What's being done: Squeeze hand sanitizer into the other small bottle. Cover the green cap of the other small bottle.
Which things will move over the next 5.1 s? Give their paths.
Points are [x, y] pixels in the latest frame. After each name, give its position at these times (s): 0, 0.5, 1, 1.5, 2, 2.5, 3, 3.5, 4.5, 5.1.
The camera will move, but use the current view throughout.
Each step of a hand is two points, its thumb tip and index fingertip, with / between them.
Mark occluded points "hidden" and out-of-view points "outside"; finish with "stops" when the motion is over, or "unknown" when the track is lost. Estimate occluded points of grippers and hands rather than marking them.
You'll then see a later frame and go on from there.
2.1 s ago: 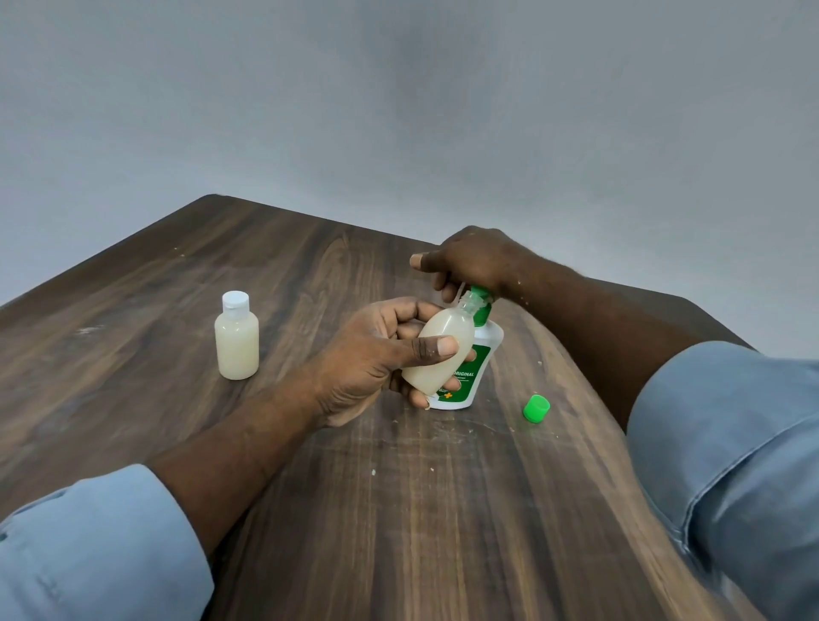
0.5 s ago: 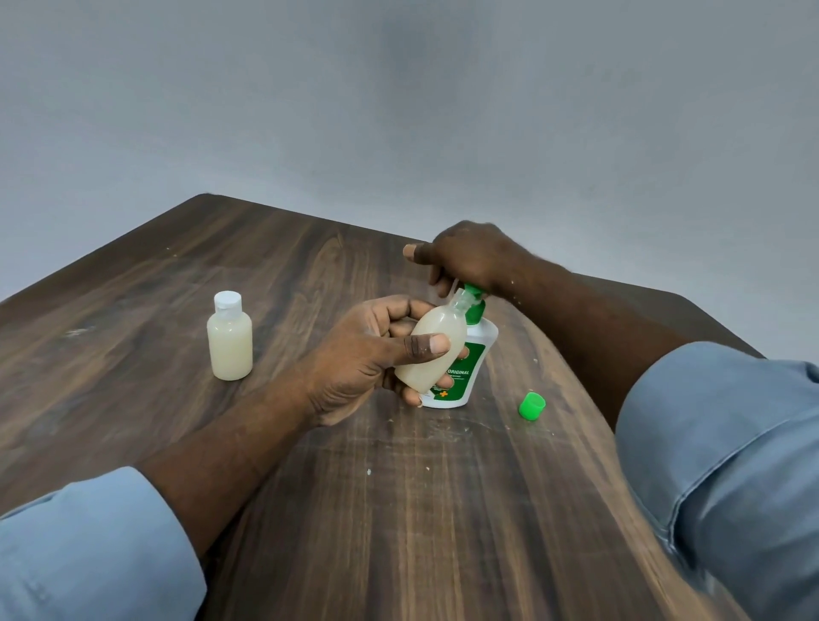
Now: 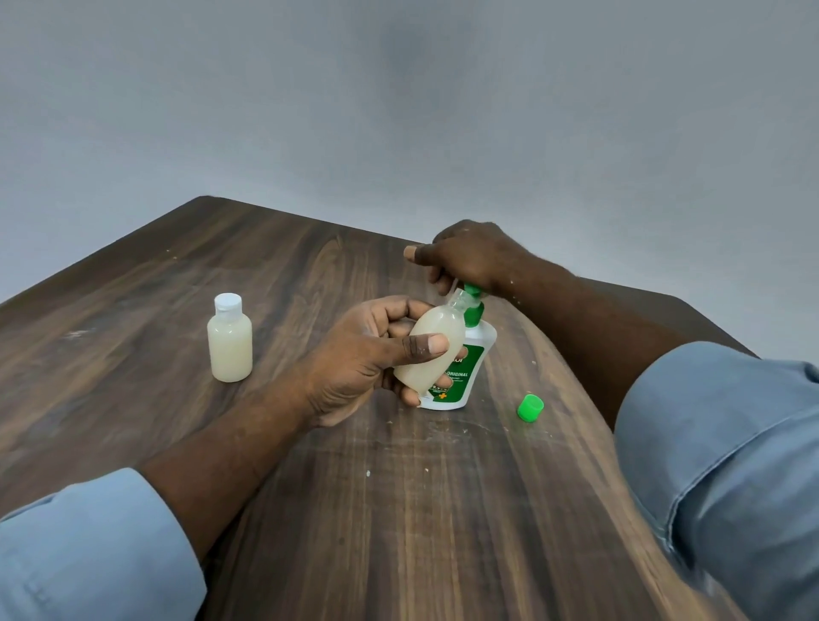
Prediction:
right hand: [406, 247]/[432, 281] [406, 251]/[430, 285] [408, 245]/[430, 279] [406, 239]/[431, 278] [404, 233]/[428, 279] [406, 227]/[430, 276] [407, 229]/[430, 276] [405, 239]/[433, 284] [433, 189]/[454, 246] [500, 241]/[499, 291]

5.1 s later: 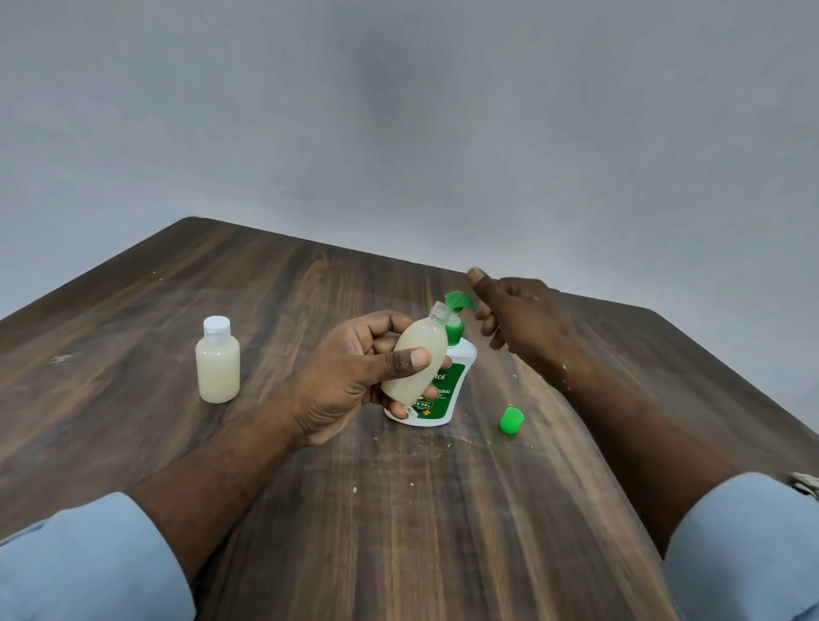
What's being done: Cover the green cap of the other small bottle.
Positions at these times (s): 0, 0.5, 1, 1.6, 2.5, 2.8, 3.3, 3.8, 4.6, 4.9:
small oval clear bottle: [415, 359] [410, 354] [406, 365] [421, 389] [440, 444] [440, 448] stops
green bottle cap: [511, 420] [511, 420] [511, 420] [498, 433] [504, 400] [474, 411] [458, 412] stops
left hand: [423, 354]/[427, 338] [423, 346]/[423, 333] [417, 365]/[417, 344] [432, 397]/[433, 363] [457, 463]/[461, 420] [457, 469]/[454, 427] [451, 463]/[453, 427] [451, 463]/[450, 427] [451, 465]/[450, 426] [446, 466]/[443, 430]
right hand: [476, 264]/[478, 309] [491, 338]/[507, 369] [493, 427]/[506, 404] [490, 438]/[489, 417] [489, 402]/[491, 383] [465, 411]/[466, 381] [462, 414]/[463, 401] [458, 415]/[465, 406] [459, 418]/[465, 409] [451, 416]/[467, 409]

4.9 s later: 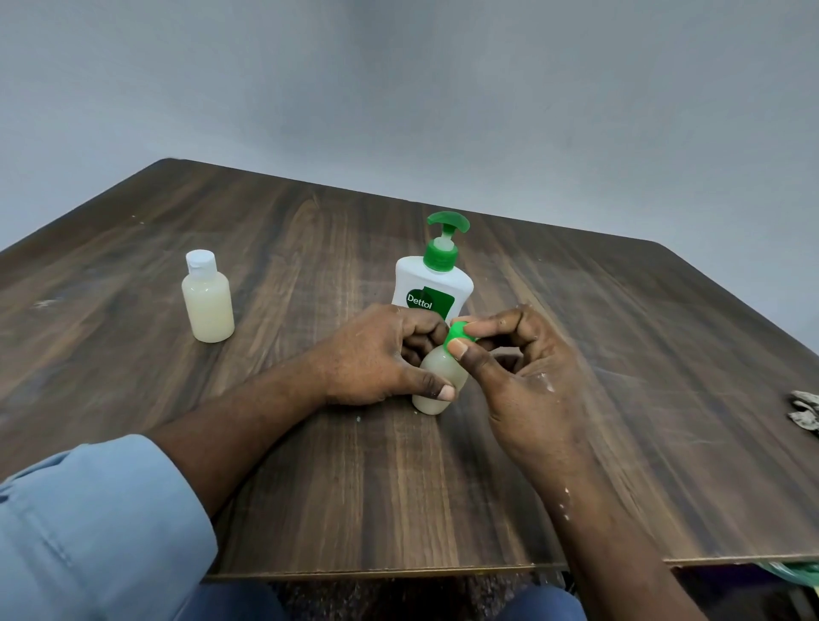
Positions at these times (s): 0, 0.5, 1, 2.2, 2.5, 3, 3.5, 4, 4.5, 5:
small oval clear bottle: [440, 376] [442, 376] [442, 377] [443, 380] [442, 380] [444, 380] [443, 379] [395, 381] [260, 313] [268, 303]
green bottle cap: [458, 335] [460, 340] [461, 341] [460, 343] [461, 340] [462, 340] [464, 342] [396, 344] [269, 270] [274, 264]
left hand: [450, 391]/[446, 357] [456, 392]/[454, 356] [453, 393]/[453, 364] [452, 393]/[448, 380] [454, 395]/[453, 372] [455, 394]/[453, 377] [437, 388]/[439, 380] [396, 397]/[385, 367] [204, 327]/[166, 278] [230, 323]/[206, 300]
right hand: [454, 341]/[470, 332] [463, 346]/[466, 329] [465, 343]/[452, 316] [439, 348]/[460, 332] [449, 348]/[456, 338] [447, 350]/[448, 325] [453, 346]/[460, 335] [395, 365]/[388, 342] [235, 281]/[283, 269] [251, 313]/[276, 293]

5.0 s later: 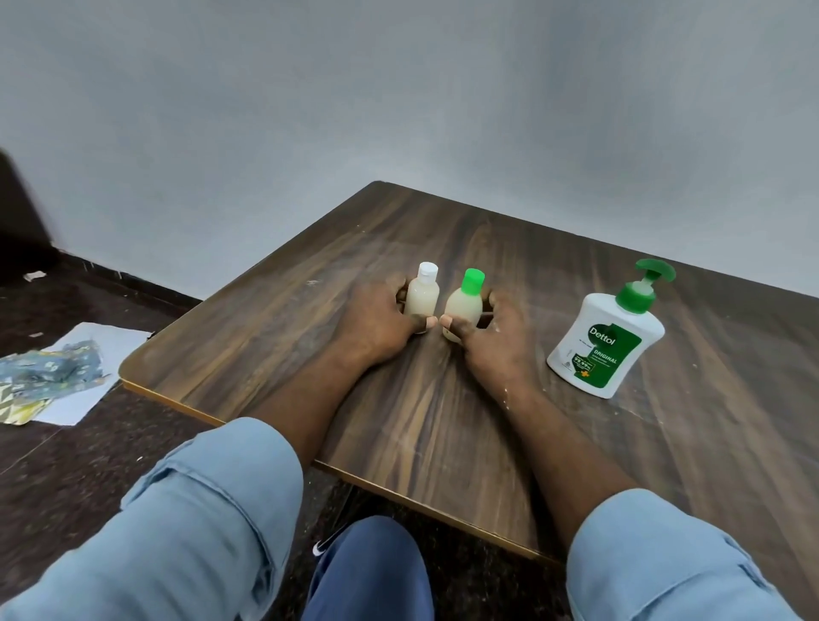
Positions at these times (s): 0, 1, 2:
Dettol pump bottle: [608, 338] [608, 338] [542, 316]
left hand: [431, 321]/[416, 300] [445, 333]/[430, 275] [441, 328]/[428, 275]
right hand: [448, 316]/[470, 305] [597, 361]/[628, 331] [516, 344]/[536, 314]

